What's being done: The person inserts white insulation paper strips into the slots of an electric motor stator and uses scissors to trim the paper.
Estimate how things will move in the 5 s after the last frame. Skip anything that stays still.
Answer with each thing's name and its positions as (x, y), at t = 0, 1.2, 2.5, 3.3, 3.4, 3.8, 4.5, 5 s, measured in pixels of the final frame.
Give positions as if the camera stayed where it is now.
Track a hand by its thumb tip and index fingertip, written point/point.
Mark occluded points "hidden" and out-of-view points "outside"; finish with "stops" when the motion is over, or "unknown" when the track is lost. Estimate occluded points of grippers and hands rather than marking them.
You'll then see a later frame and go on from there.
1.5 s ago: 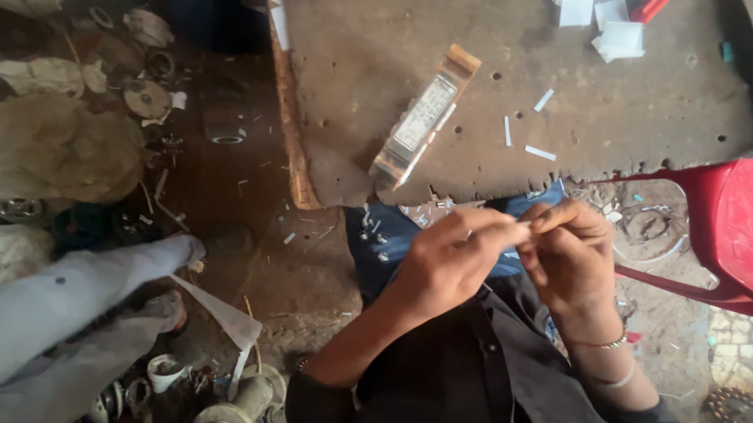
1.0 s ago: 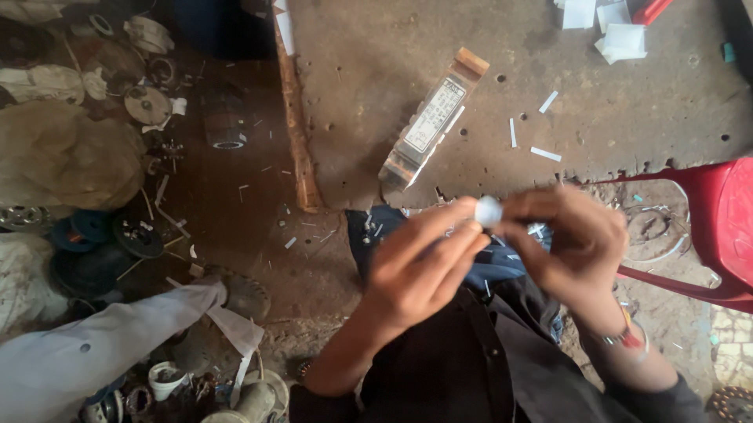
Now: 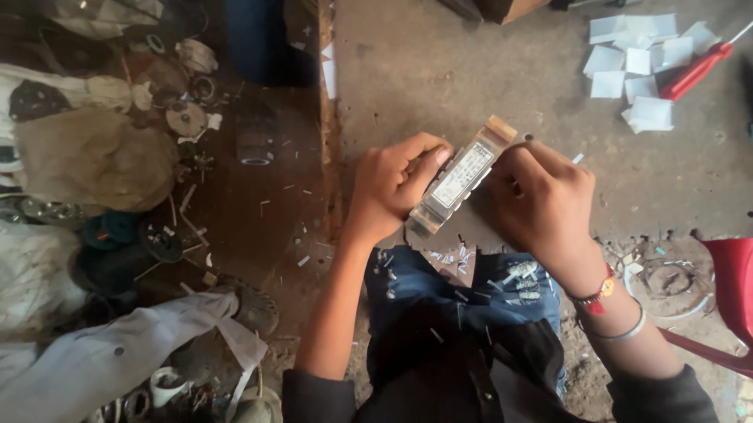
metal motor stator with white label: (461, 176) (464, 174) (456, 167) (468, 194) (466, 187) (463, 189) (460, 187) (468, 183)
left hand: (442, 149)/(447, 149) (439, 153)/(449, 148) (424, 146)/(438, 149) (501, 273)/(484, 221) (501, 264)/(483, 215) (506, 267)/(477, 203) (451, 257)/(425, 163) (464, 258)/(430, 163)
right hand: (491, 176)/(507, 181) (494, 178)/(508, 180) (485, 175)/(500, 143) (496, 183)/(553, 163) (502, 174)/(552, 162) (491, 176)/(545, 154) (486, 203)/(490, 195) (484, 200)/(494, 194)

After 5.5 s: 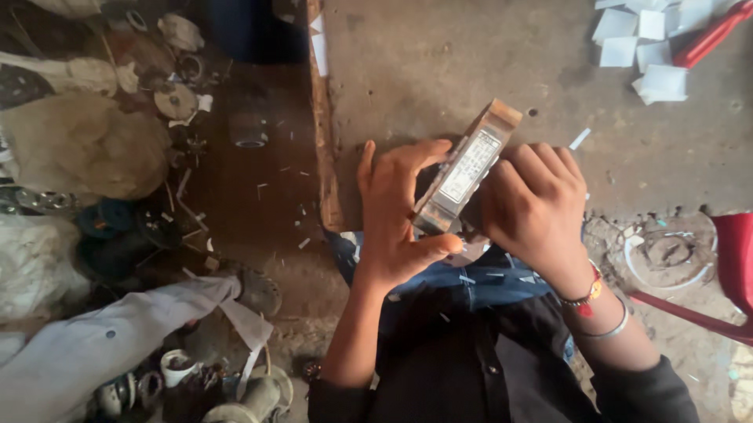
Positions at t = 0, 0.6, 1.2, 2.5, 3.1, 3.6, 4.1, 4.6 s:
metal motor stator with white label: (467, 168) (466, 180) (447, 177) stops
large dark scissors: hidden hidden hidden outside (735, 280) (573, 274) (550, 265) (641, 277)
white insulation paper piece: hidden hidden (496, 239) (512, 265) (547, 261) (567, 184) (569, 187) (566, 197)
left hand: (462, 250)/(435, 145) (445, 253)/(405, 164) (430, 266)/(428, 254) (503, 267)/(503, 240) (542, 254)/(535, 234) (558, 181)/(564, 169) (564, 187)/(565, 181) (565, 194)/(575, 179)
right hand: (488, 190)/(499, 188) (486, 194)/(497, 185) (509, 247)/(516, 246) (731, 261)/(746, 262) (653, 265)/(660, 266) (545, 331)/(531, 291) (528, 320)/(520, 294) (575, 289)/(605, 284)

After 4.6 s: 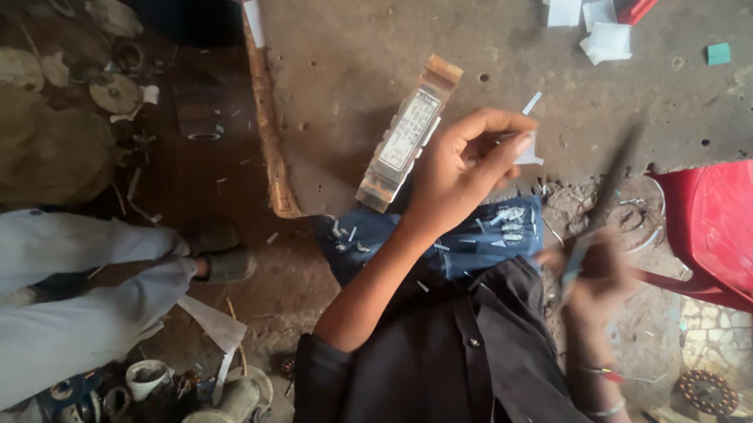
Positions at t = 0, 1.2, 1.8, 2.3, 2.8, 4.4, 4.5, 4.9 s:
metal motor stator with white label: (409, 133) (409, 133) (406, 137) (405, 129) (398, 132) (392, 140) stops
large dark scissors: (600, 211) (578, 77) (578, 77) (578, 77) (578, 77) (578, 77) (578, 77) (686, 223)
white insulation paper piece: (525, 147) (473, 206) hidden hidden hidden hidden hidden hidden
white insulation paper piece: hidden hidden hidden hidden hidden (510, 87) (510, 87) (520, 102)
left hand: (523, 143)/(531, 128) (457, 259)/(449, 235) (370, 107)/(384, 102) (375, 103)/(389, 105) (378, 115)/(387, 107) (434, 216)/(432, 193) (497, 201)/(524, 167) (522, 124)/(534, 97)
right hand: (546, 244)/(573, 235) (484, 211)/(494, 194) (447, 146)/(436, 148) (438, 138)/(446, 137) (450, 136)/(450, 135) (653, 169)/(662, 138) unknown

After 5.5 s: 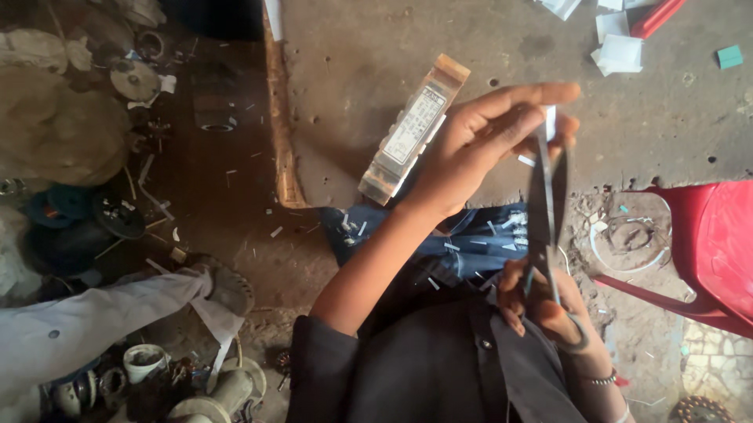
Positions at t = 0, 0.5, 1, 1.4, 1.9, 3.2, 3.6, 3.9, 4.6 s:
large dark scissors: (544, 241) (546, 231) (535, 231) (569, 246) (547, 244) (707, 201) outside outside hidden
white insulation paper piece: (548, 122) (555, 140) (556, 146) (537, 147) (560, 152) (551, 149) (562, 194) (559, 232) (486, 274)
left hand: (534, 115)/(562, 104) (543, 140)/(558, 126) (548, 147)/(562, 130) (543, 144)/(543, 120) (546, 151)/(563, 135) (551, 148)/(571, 127) (558, 204)/(559, 202) (534, 246)/(534, 230) (495, 305)/(487, 278)
right hand: (561, 318)/(512, 286) (544, 303)/(512, 278) (519, 297)/(509, 280) (540, 305)/(524, 279) (543, 312)/(515, 287) (648, 252)/(649, 259) (678, 231)/(680, 221) (556, 220)/(563, 220) (511, 266)/(510, 259)

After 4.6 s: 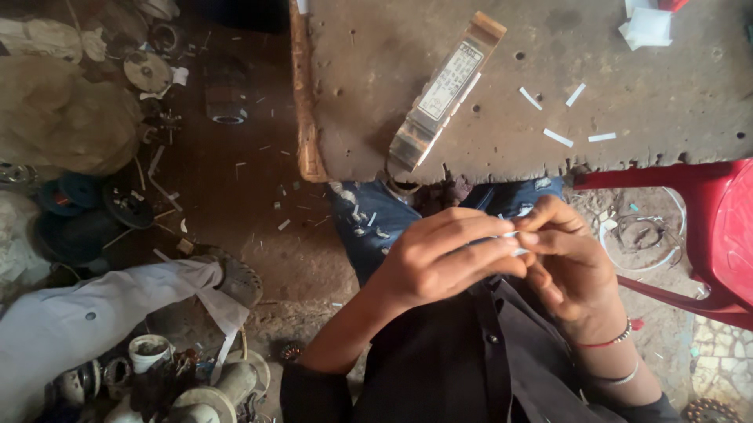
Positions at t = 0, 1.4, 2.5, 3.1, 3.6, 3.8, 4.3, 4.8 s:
metal motor stator with white label: (447, 89) (435, 76) (430, 81) stops
left hand: (520, 269)/(513, 239) (365, 157)/(384, 91) (404, 161)/(396, 97) (407, 161)/(397, 97) (405, 165)/(390, 91) (406, 166)/(390, 92) (424, 170)/(380, 86) (427, 159)/(375, 85)
right hand: (532, 238)/(532, 229) (468, 122)/(460, 118) (445, 128)/(444, 121) (459, 135)/(442, 124) (460, 114)/(452, 113) (459, 120)/(453, 115) (451, 114)/(450, 94) (456, 118)/(459, 107)

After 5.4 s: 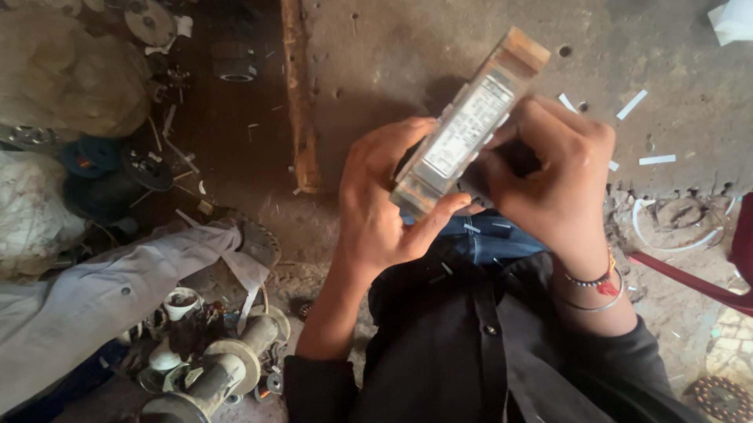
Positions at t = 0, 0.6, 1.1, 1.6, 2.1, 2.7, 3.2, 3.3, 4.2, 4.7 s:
metal motor stator with white label: (469, 123) (472, 114) (512, 170) (503, 161) (457, 119) (465, 120) (457, 120) (460, 120) (498, 158) (484, 170)
left hand: (464, 198)/(415, 128) (447, 192)/(408, 157) (483, 209)/(475, 216) (467, 214)/(445, 167) (418, 185)/(399, 140) (418, 189)/(395, 146) (439, 198)/(389, 132) (440, 201)/(390, 133) (466, 225)/(450, 176) (438, 219)/(418, 175)
right hand: (489, 149)/(501, 145) (544, 130)/(568, 115) (713, 169)/(571, 110) (677, 140)/(571, 62) (485, 149)/(495, 141) (481, 152)/(488, 153) (486, 152)/(492, 147) (490, 142)/(505, 133) (622, 171)/(576, 84) (553, 196)/(574, 75)

